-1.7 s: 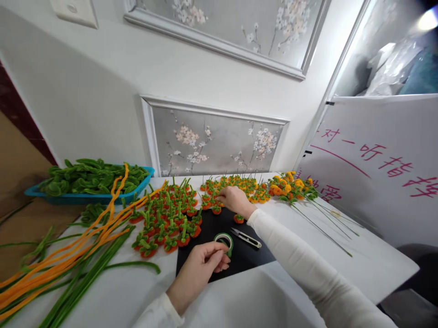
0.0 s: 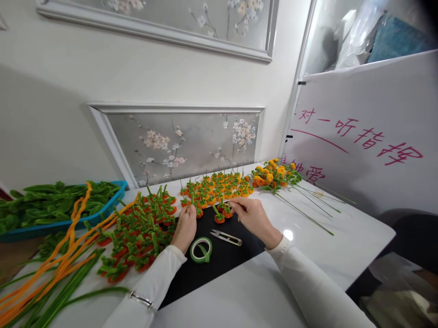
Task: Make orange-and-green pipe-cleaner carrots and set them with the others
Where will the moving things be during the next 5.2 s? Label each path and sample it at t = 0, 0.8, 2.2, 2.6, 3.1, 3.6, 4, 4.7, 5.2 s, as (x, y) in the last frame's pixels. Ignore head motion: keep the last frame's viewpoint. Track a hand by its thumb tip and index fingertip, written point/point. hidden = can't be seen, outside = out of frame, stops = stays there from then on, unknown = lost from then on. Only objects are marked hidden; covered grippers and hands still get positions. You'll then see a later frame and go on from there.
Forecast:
right hand: (233, 203)/(227, 206) (247, 204)/(235, 191) (229, 217)/(224, 210) (228, 219)/(222, 212) (227, 220)/(221, 214) (226, 220)/(220, 215) (228, 219)/(221, 214) (234, 209)/(228, 206) (219, 217)/(217, 209)

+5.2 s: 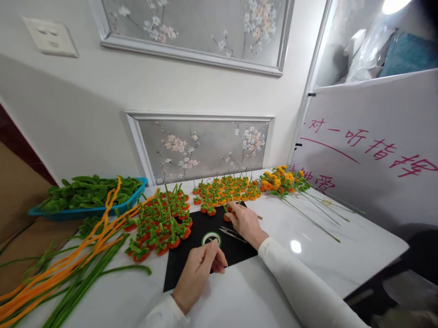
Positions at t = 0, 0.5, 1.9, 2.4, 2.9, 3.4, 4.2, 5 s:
long orange pipe cleaner: hidden hidden outside outside outside outside (246, 245) (239, 244)
left hand: (221, 241)/(226, 264) (227, 252)/(229, 268) (53, 281)/(54, 280) outside unknown
right hand: (229, 212)/(227, 205) (220, 214)/(222, 216) (218, 228)/(209, 219) (218, 229)/(209, 222) (216, 231)/(207, 224) (217, 230)/(206, 222) (273, 239)/(257, 234) (253, 234)/(248, 235)

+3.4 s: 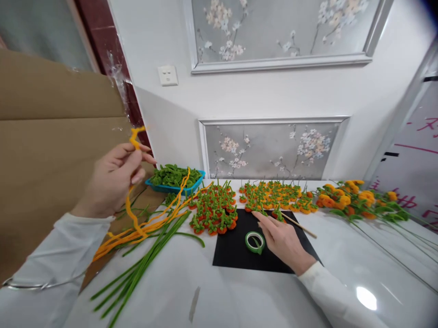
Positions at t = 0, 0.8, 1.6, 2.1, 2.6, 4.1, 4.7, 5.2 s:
long orange pipe cleaner: (131, 182) (296, 245) (287, 243) (295, 240) (332, 242) (356, 268) (289, 256) (266, 254)
left hand: (147, 154)/(150, 155) (280, 249)/(287, 259) (281, 248)/(283, 270) (265, 238)/(257, 257) (261, 247)/(251, 258) (246, 245)/(236, 254) (219, 247)/(212, 254) (267, 252)/(260, 265)
right hand: (263, 224)/(253, 213) (333, 252)/(311, 239) (304, 239)/(297, 239) (370, 234)/(352, 235) (397, 252)/(366, 245) (301, 246)/(295, 253) (301, 252)/(300, 262) (269, 250)/(276, 262)

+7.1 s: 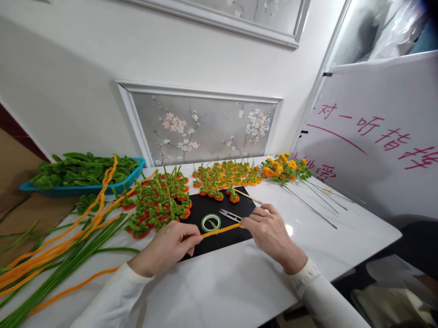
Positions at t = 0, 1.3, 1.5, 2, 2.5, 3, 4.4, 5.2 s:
long orange pipe cleaner: (188, 241) (203, 227) (224, 223) (234, 227) (234, 222) (187, 233) (183, 231) (184, 236)
left hand: (201, 236)/(191, 255) (198, 224)/(198, 217) (232, 227)/(235, 217) (233, 226)/(229, 242) (232, 221)/(226, 238) (231, 229)/(233, 228) (228, 226)/(229, 226) (230, 227)/(231, 231)
right hand: (247, 220)/(245, 228) (265, 209)/(259, 212) (258, 215)/(250, 216) (259, 213)/(252, 213) (255, 209)/(254, 216) (257, 205)/(254, 215) (256, 204)/(257, 217) (261, 202)/(255, 211)

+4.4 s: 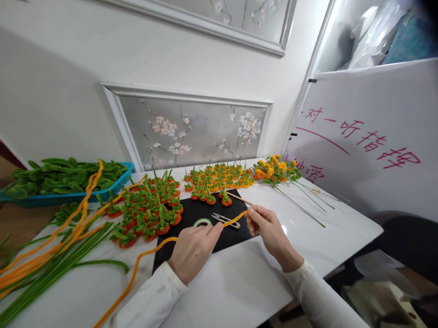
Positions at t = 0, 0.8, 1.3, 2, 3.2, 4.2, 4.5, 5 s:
long orange pipe cleaner: (172, 239) (174, 244) (177, 259) (227, 235) (224, 249) (257, 241) (267, 234) (285, 225)
left hand: (219, 231)/(221, 231) (222, 232)/(223, 236) (228, 233)/(231, 246) (231, 232)/(225, 247) (222, 233)/(222, 251) (198, 260)/(191, 273) (197, 250)/(192, 265) (198, 232)/(203, 232)
right hand: (248, 208)/(249, 221) (252, 205)/(247, 215) (246, 209)/(241, 215) (287, 198)/(287, 201) (232, 240)/(231, 248) (202, 257)/(207, 258) (216, 238)/(211, 242) (233, 200)/(233, 208)

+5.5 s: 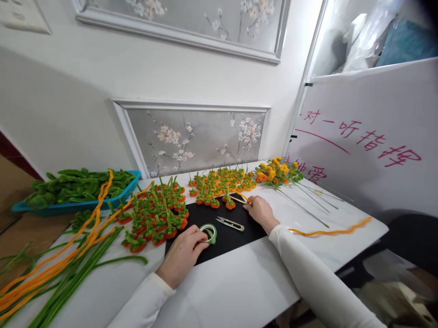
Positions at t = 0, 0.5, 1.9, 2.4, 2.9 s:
long orange pipe cleaner: (301, 233) (303, 235) (330, 216) (326, 205) (325, 212)
green floral tape roll: (208, 234) (201, 281) hidden hidden hidden
thin wooden stick: (239, 200) (243, 198) (275, 168) (266, 166) (266, 168)
left hand: (208, 239)/(210, 247) (202, 276)/(209, 279) unknown
right hand: (247, 206)/(248, 204) (251, 202)/(253, 204) (283, 178)/(281, 179) (276, 179)/(273, 178) (276, 180)/(275, 181)

